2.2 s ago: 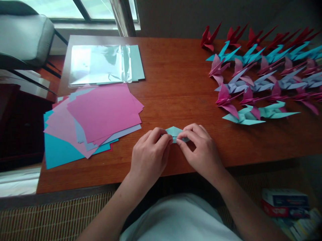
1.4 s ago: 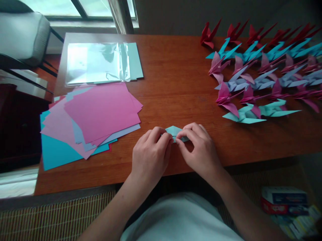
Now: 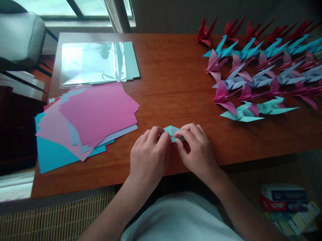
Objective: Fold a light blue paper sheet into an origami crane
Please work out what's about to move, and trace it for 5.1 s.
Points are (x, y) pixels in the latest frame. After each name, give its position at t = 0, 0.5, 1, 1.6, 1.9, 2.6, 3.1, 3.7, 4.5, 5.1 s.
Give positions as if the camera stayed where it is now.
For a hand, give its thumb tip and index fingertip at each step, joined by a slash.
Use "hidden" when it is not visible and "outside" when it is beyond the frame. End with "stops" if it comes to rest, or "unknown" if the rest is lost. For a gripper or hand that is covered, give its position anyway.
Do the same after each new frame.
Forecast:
left hand: (168, 139)/(166, 143) (165, 139)/(168, 138) (160, 141)/(168, 134) (170, 164)/(179, 148) (178, 167)/(175, 145) (165, 145)/(170, 130) (165, 150)/(172, 137) (169, 147)/(171, 141) (168, 142)/(171, 140) (170, 138)/(171, 137)
right hand: (179, 139)/(175, 139) (186, 140)/(176, 138) (178, 138)/(176, 139) (181, 141)/(170, 129) (184, 140)/(175, 131) (182, 148)/(172, 140) (181, 143)/(175, 140) (181, 142)/(173, 142) (179, 136)/(177, 139) (176, 134)/(177, 137)

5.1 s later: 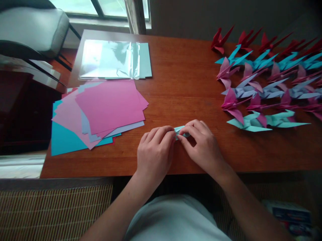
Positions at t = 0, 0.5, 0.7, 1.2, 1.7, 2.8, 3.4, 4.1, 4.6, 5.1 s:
light blue folded origami paper: (178, 132) (178, 132) (178, 132) (178, 132) (179, 132) (176, 133) (172, 134) (178, 122) (184, 121) (176, 114)
left hand: (175, 138)/(176, 136) (174, 137)/(176, 134) (174, 137)/(177, 134) (174, 136)/(176, 134) (174, 136)/(176, 134) (172, 140)/(174, 139) (164, 139)/(168, 131) (186, 131)/(186, 131) (192, 126)/(188, 131) (181, 125)/(181, 127)
right hand: (181, 135)/(181, 137) (181, 134)/(181, 137) (180, 135)/(180, 138) (180, 135)/(180, 138) (188, 136)/(180, 136) (181, 134)/(180, 137) (176, 141)/(174, 135) (185, 141)/(191, 132) (187, 122)/(185, 128) (187, 121)/(184, 116)

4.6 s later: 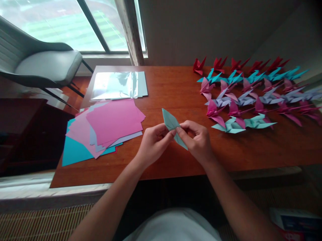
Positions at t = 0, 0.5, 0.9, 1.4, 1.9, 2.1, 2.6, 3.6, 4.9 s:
light blue folded origami paper: (174, 128) (168, 123) (171, 126) (170, 124) (170, 124) (171, 125) stops
left hand: (179, 131)/(178, 136) (172, 131)/(173, 134) (173, 133)/(174, 137) (169, 136)/(173, 138) (169, 136)/(175, 140) (167, 137)/(176, 137) (169, 134)/(172, 138) (167, 136)/(172, 138) (171, 136)/(173, 139)
right hand: (176, 129)/(176, 134) (177, 128)/(174, 124) (179, 127)/(177, 126) (175, 132)/(174, 131) (176, 132)/(175, 130) (174, 133)/(175, 130) (177, 132)/(173, 131) (175, 133)/(171, 129) (178, 132)/(174, 130)

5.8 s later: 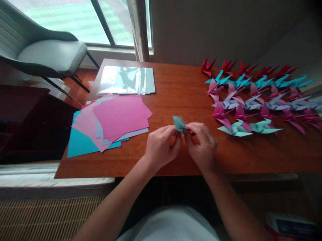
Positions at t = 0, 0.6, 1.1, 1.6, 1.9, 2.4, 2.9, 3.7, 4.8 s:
light blue folded origami paper: (180, 125) (179, 126) (190, 125) (193, 127) (192, 125) (181, 132) (186, 133) (183, 136) (182, 137)
left hand: (178, 135)/(181, 136) (179, 135)/(181, 136) (180, 131)/(182, 127) (184, 136)/(185, 129) (181, 134)/(185, 132) (185, 131)/(179, 137) (192, 139)/(189, 141) (189, 138)/(183, 144) (189, 137)/(179, 146)
right hand: (187, 131)/(183, 128) (186, 132)/(182, 128) (190, 130)/(188, 128) (189, 131)/(187, 129) (188, 131)/(186, 129) (184, 133)/(182, 136) (188, 131)/(187, 132) (190, 120)/(189, 120) (188, 120)/(189, 120)

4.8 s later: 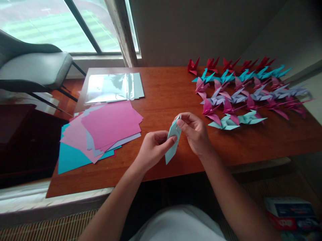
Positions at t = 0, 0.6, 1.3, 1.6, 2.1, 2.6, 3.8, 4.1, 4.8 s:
light blue folded origami paper: (173, 139) (174, 140) (162, 126) (163, 128) (163, 130) (186, 138) (175, 128) (179, 123) (176, 128)
left hand: (179, 138)/(172, 148) (180, 139)/(172, 148) (168, 127)/(166, 136) (168, 127)/(165, 136) (165, 126)/(163, 134) (181, 146)/(174, 143) (180, 139)/(181, 143) (182, 141)/(182, 145) (181, 139)/(183, 138)
right hand: (177, 121)/(178, 121) (176, 120)/(178, 121) (167, 134)/(165, 139) (164, 136)/(162, 140) (167, 144)/(166, 146) (198, 122)/(201, 129) (176, 111)/(163, 116) (180, 103)/(168, 110) (176, 112)/(164, 118)

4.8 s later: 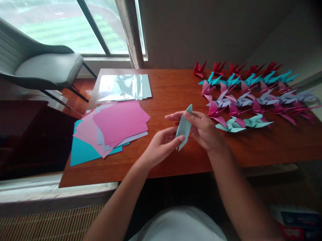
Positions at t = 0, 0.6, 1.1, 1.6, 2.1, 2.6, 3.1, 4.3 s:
light blue folded origami paper: (184, 127) (179, 123) (177, 124) stops
left hand: (188, 138)/(190, 137) (181, 132)/(181, 137) (180, 130)/(180, 134) (184, 132)/(183, 135) (180, 130)/(185, 133) (178, 128)/(183, 131) (176, 129)/(181, 134) (182, 131)/(186, 133)
right hand: (184, 111)/(173, 116) (185, 116)/(188, 114) (184, 121)/(184, 120) (178, 128)/(181, 115) (179, 127)/(177, 127) (181, 126)/(180, 122) (182, 130)/(177, 131) (182, 128)/(181, 126)

